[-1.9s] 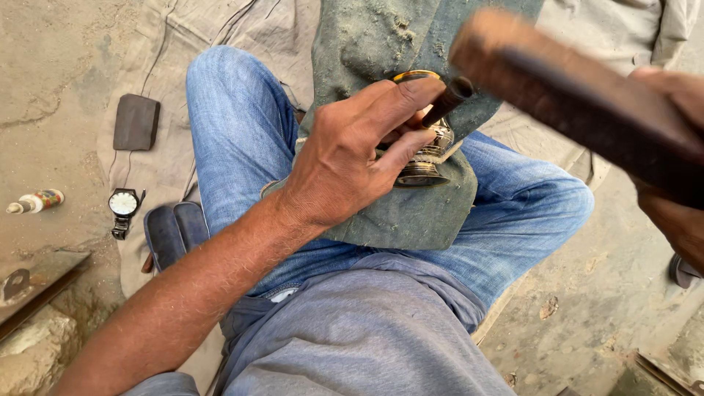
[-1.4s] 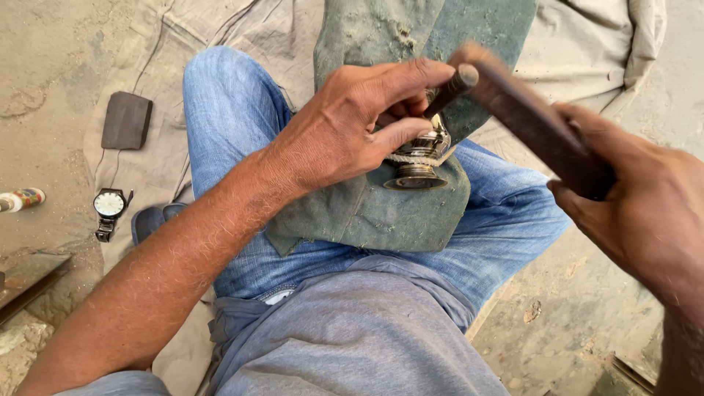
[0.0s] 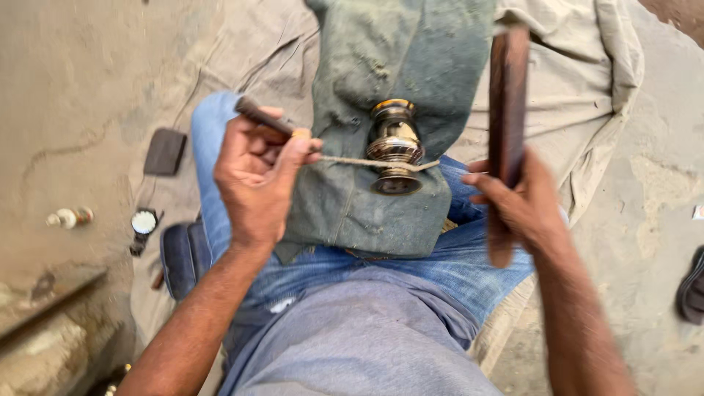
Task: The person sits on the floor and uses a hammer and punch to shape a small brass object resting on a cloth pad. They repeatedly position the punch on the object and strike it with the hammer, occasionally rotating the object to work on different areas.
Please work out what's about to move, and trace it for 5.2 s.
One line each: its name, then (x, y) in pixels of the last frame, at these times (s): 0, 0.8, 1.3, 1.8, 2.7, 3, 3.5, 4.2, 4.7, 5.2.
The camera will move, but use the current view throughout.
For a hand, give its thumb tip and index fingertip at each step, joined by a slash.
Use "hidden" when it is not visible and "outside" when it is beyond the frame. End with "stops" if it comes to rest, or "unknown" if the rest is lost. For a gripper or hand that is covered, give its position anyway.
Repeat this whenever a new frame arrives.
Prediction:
dark wooden mallet stick: (507, 143) (451, 226) (467, 189) (501, 186) (556, 224) (566, 222) (569, 209) (579, 256) (590, 179) (566, 178)
metal punch with dark handle: (275, 123) (295, 147) (362, 178) (392, 163) (463, 169) (463, 170) (452, 167) (421, 148) (438, 153) (429, 158)
small brass vase: (394, 145) (394, 145) (402, 173) (391, 180) stops
left hand: (304, 138)/(283, 115) (301, 155)/(303, 149) (364, 205)/(365, 190) (390, 188)/(393, 155) (433, 174)/(457, 160) (435, 174)/(459, 160) (430, 187)/(451, 158) (407, 173)/(424, 126) (418, 179)/(445, 137) (409, 182)/(426, 143)
right hand: (473, 177)/(489, 154) (440, 233)/(425, 230) (433, 236)/(444, 215) (459, 225)/(468, 198) (501, 255)/(521, 236) (510, 241)/(530, 224) (507, 247)/(530, 242) (556, 238)/(576, 207) (536, 236)/(550, 226) (533, 245)/(545, 222)

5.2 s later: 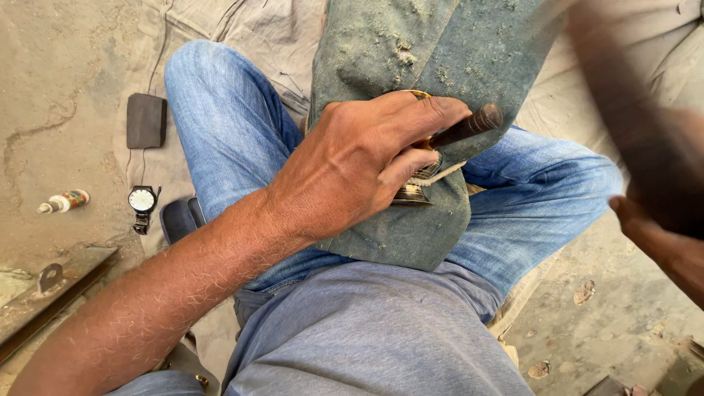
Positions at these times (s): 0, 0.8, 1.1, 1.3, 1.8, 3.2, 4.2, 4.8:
dark wooden mallet stick: (638, 126) (468, 262) stops
metal punch with dark handle: (462, 129) hidden hidden hidden hidden hidden hidden (323, 44)
thin white rope: (433, 178) (433, 178) (433, 178) (433, 178) (433, 178) (411, 146) (400, 141) (400, 153)
left hand: (434, 160)/(459, 107) (343, 111)/(345, 110) (344, 145)/(354, 125) (353, 136)/(355, 125) (332, 115)/(328, 109) (321, 148)/(316, 149) (302, 120)/(302, 116) (348, 62)/(352, 50)
right hand: (585, 215)/(604, 186) (315, 282)/(307, 255) (272, 248)/(277, 228) (275, 234)/(274, 201) (285, 231)/(290, 206) (317, 223)/(327, 219) (332, 230)/(338, 229) (321, 229)/(333, 233)

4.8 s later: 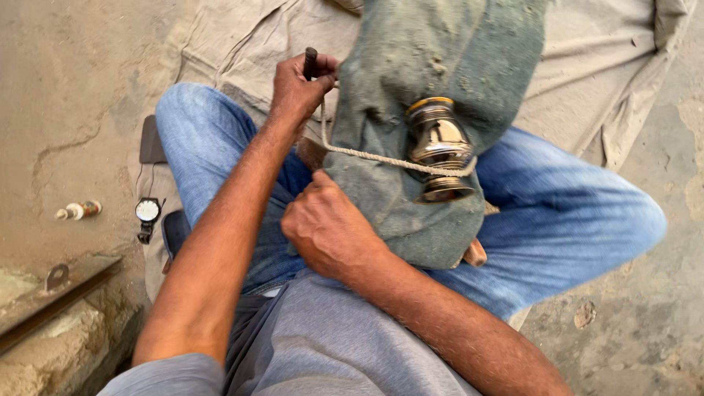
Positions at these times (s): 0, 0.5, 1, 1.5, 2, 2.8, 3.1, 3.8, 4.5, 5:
dark wooden mallet stick: (474, 253) (474, 253) (456, 247) (440, 242) (468, 267) (553, 197) (516, 197) (557, 183) (571, 245) (579, 160)
metal punch with dark handle: (310, 66) (248, 101) (352, 213) (338, 203) (387, 176) (467, 132) (464, 138) (450, 137) (437, 121) (445, 130)
small brass vase: (440, 147) (440, 147) (379, 146) (373, 141) (383, 176) stops
thin white rope: (380, 158) (406, 166) stops
left hand: (333, 82)/(336, 71) (269, 108)/(268, 94) (358, 201)/(360, 180) (353, 199)/(359, 171) (374, 158)/(386, 131) (434, 125)/(464, 112) (440, 132)/(466, 122) (417, 151)/(453, 120) (411, 143)/(442, 103) (411, 149)/(447, 113)
right hand: (303, 227)/(314, 230) (267, 238)/(264, 225) (398, 189)/(398, 175) (438, 211)/(432, 196) (435, 201)/(442, 169) (487, 242)/(518, 200) (484, 239)/(518, 198) (505, 239)/(525, 191) (525, 233)/(549, 220) (517, 230)/(531, 214)

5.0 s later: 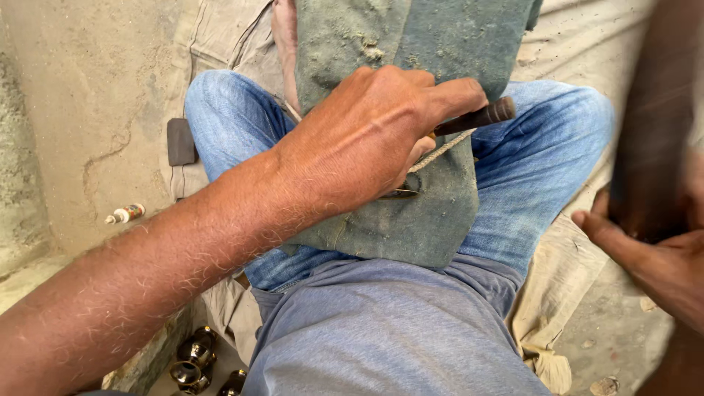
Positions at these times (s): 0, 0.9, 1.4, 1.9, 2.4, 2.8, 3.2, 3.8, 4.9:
dark wooden mallet stick: (655, 126) (654, 242) (666, 208) (671, 108) (702, 47) (600, 116) (571, 111) (598, 112) outside
metal punch with dark handle: (471, 119) (458, 108) (459, 109) (449, 106) (428, 104) (414, 113) (372, 114) (360, 68) (412, 98)
left hand: (431, 144)/(472, 98) (430, 137)/(463, 82) (428, 139)/(478, 87) (414, 137)/(459, 81) (403, 141)/(430, 81) (397, 144)/(411, 86) (390, 135)/(389, 77) (370, 104)/(364, 55) (395, 132)/(419, 64)
right hand: (569, 216)/(587, 195) (588, 214)/(613, 190) (595, 206)/(629, 170) (578, 191)/(625, 157) (602, 183)/(628, 92) (627, 167)/(683, 98) (595, 186)/(659, 112) (484, 169)/(507, 153) (611, 182)/(654, 120)

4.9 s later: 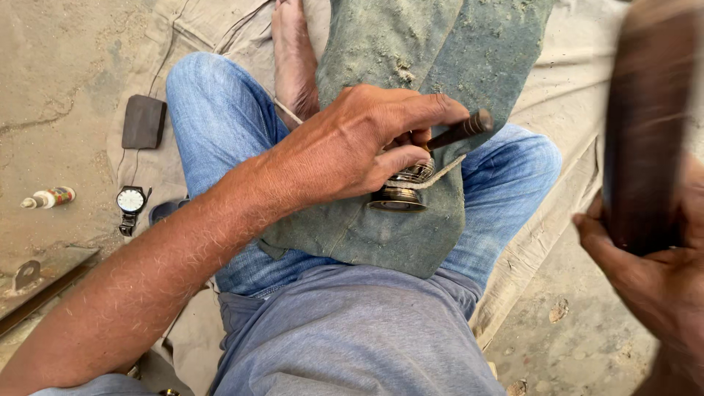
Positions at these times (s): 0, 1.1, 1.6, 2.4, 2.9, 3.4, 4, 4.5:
dark wooden mallet stick: (649, 132) (663, 201) (519, 125) (514, 160) (467, 152) (560, 189) (515, 215) (538, 202)
metal punch with dark handle: (454, 133) (419, 121) (403, 134) (352, 213) (447, 246) (450, 116) (490, 153) (495, 164)
small brass vase: (406, 174) (406, 174) (406, 174) (406, 174) (412, 153) (422, 196) stops
left hand: (429, 159)/(469, 107) (405, 155)/(426, 99) (400, 160)/(404, 105) (365, 218)/(366, 186) (421, 231)/(428, 210) (447, 158)/(455, 128) (465, 146)/(487, 142) (471, 160)/(482, 156)
right hand: (569, 219)/(604, 177) (603, 195)/(626, 187) (571, 163)/(589, 139) (487, 214)/(485, 165) (451, 185)/(445, 154) (512, 223)/(540, 181) (479, 251)/(505, 213) (490, 243)/(509, 206)

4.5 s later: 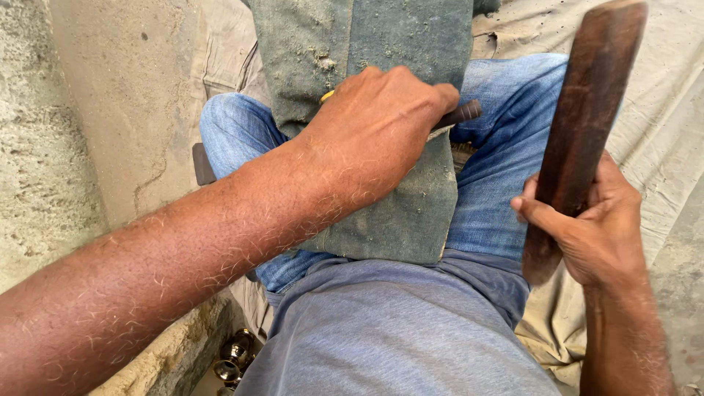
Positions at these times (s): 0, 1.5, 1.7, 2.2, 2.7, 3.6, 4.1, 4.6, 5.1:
dark wooden mallet stick: (577, 143) (531, 154) (532, 151) (583, 139) (617, 103) (588, 106) (577, 109) (528, 94) (609, 155)
metal punch with dark handle: (453, 117) (428, 115) (419, 122) (398, 102) (392, 109) (374, 106) (363, 113) (339, 115) (388, 121)
left hand: (416, 121)/(437, 111) (378, 115)/(413, 94) (372, 138)/(407, 104) (374, 133)/(394, 90) (369, 145)/(384, 97) (355, 142)/(373, 85) (348, 147)/(353, 93) (337, 153)/(326, 98) (375, 155)/(385, 104)
right hand: (518, 209)/(538, 158) (522, 213)/(540, 152) (530, 214)/(551, 151) (529, 201)/(571, 144) (545, 177)/(566, 150) (540, 199)/(568, 160) (545, 174)/(574, 129) (534, 167)/(548, 95) (523, 212)/(569, 153)

